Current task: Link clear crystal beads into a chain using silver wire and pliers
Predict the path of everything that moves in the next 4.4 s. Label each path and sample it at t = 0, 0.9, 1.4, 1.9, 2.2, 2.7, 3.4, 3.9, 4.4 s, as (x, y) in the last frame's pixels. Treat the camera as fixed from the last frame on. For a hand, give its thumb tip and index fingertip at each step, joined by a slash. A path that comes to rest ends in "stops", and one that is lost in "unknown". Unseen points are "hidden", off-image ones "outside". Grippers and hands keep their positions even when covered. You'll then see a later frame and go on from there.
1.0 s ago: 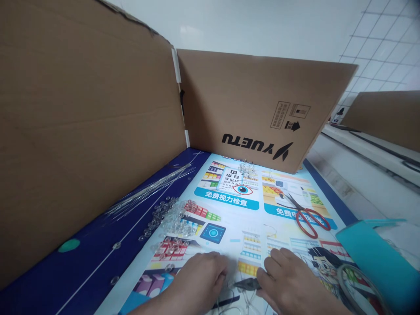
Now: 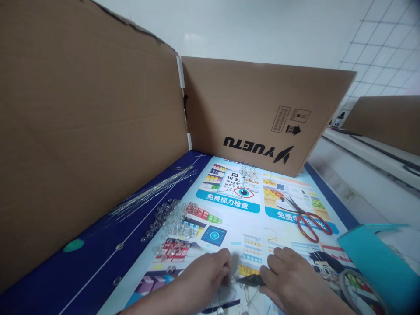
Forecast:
yellow-handled needle-nose pliers: (256, 281) (255, 284) (255, 282) (256, 276) (258, 275) (259, 275) (258, 273) stops
crystal bead and silver wire chain: (234, 297) (236, 298) (233, 294) (232, 289) (232, 288) (230, 288) (230, 286) stops
left hand: (225, 267)/(227, 276) (230, 277)/(233, 275) (226, 266)/(230, 268) (228, 260)/(229, 265) (227, 259)/(229, 265) (228, 258)/(230, 265) stops
right hand: (261, 288)/(269, 281) (261, 284)/(271, 285) (260, 283)/(270, 282) (260, 285)/(269, 276) (261, 285)/(267, 277) (263, 287)/(264, 282) (263, 283)/(263, 281) (262, 282)/(261, 277) (263, 283)/(262, 284)

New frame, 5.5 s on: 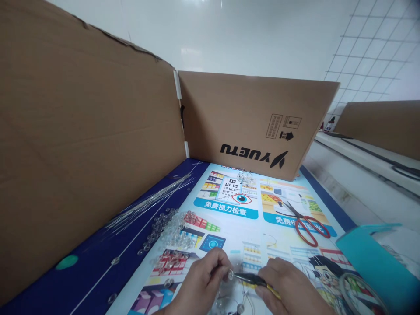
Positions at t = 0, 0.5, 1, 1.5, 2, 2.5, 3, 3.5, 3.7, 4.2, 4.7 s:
yellow-handled needle-nose pliers: (259, 280) (260, 284) (260, 276) (269, 262) (269, 248) (275, 248) stops
crystal bead and silver wire chain: (230, 295) (233, 299) (234, 289) (240, 282) (238, 281) (240, 274) (240, 276) (243, 281) (244, 277) (234, 282) (238, 282)
left hand: (225, 267)/(229, 274) (226, 270)/(228, 281) (225, 264)/(230, 262) (216, 259)/(212, 270) (223, 269)/(218, 282) (233, 256)/(225, 271) (223, 240)/(233, 257) (235, 257)/(231, 263) (230, 261)/(225, 264) (221, 259)/(227, 260) (221, 288)/(224, 293)
right hand: (263, 290)/(261, 288) (265, 293)/(264, 295) (262, 284)/(265, 285) (269, 268)/(269, 267) (269, 261)/(263, 242) (259, 262)/(254, 254) (250, 259)/(252, 266) (251, 257)/(253, 265) (254, 259)/(254, 266) (252, 265)/(249, 263) (255, 262)/(254, 270)

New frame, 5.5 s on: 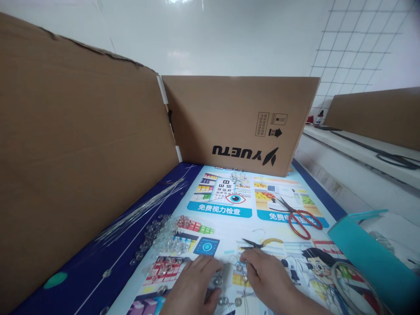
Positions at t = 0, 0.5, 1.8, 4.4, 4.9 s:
yellow-handled needle-nose pliers: (261, 246) (261, 246) (261, 246) (265, 239) (275, 239)
left hand: (211, 291)/(224, 271) (216, 282)/(229, 266) (217, 277)/(231, 260) unknown
right hand: (252, 265)/(241, 262) (243, 275)/(241, 269) (245, 274)/(242, 263) (273, 258)/(269, 248) (281, 249)/(277, 245)

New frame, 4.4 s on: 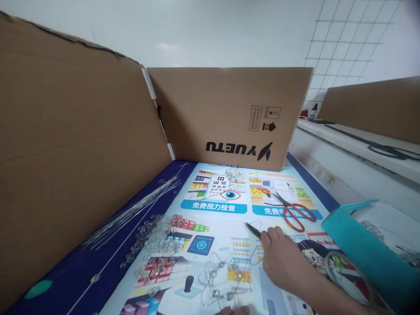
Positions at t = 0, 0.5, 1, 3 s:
yellow-handled needle-nose pliers: (259, 234) (270, 234) (258, 248) hidden
right hand: (267, 252)/(263, 243) (275, 243)/(271, 239) (261, 252)/(260, 252) unknown

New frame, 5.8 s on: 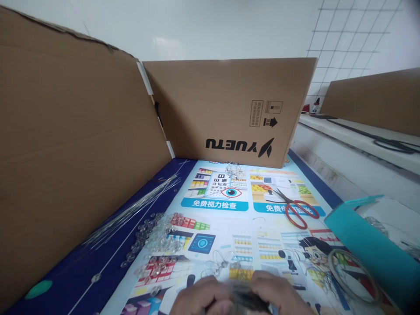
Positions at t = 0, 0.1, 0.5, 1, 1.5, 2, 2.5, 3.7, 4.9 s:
yellow-handled needle-nose pliers: (255, 301) (257, 276) (260, 259) (259, 265) (249, 260) (240, 263) (244, 261) (242, 256) (240, 249)
crystal bead and silver wire chain: hidden hidden (227, 281) (225, 279) (230, 281) (231, 282) (232, 278) (232, 275) (234, 272)
right hand: (248, 309)/(245, 310) (256, 288)/(252, 285) (266, 262)/(269, 263) (267, 265)/(270, 267) (258, 261)/(261, 263) (257, 262)/(255, 269) (261, 267)/(257, 270) (256, 257)/(254, 259) (250, 244)/(252, 248)

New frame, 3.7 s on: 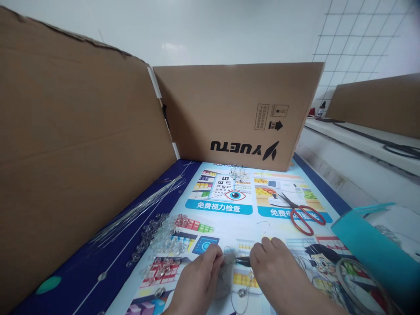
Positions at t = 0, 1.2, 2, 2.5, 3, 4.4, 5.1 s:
crystal bead and silver wire chain: (236, 280) (238, 278) (238, 270) (241, 271) (238, 272) (242, 275) (240, 281)
left hand: (218, 257)/(221, 266) (221, 256)/(225, 262) (231, 292)/(240, 295) (235, 290)/(243, 294) (240, 294)/(240, 297) (243, 301)/(240, 306) (225, 254)/(229, 264)
right hand: (261, 263)/(258, 264) (255, 249)/(256, 253) (258, 251)/(259, 258) (258, 260)/(259, 260) (256, 262)/(254, 267) (253, 257)/(252, 260) (260, 264)/(258, 264)

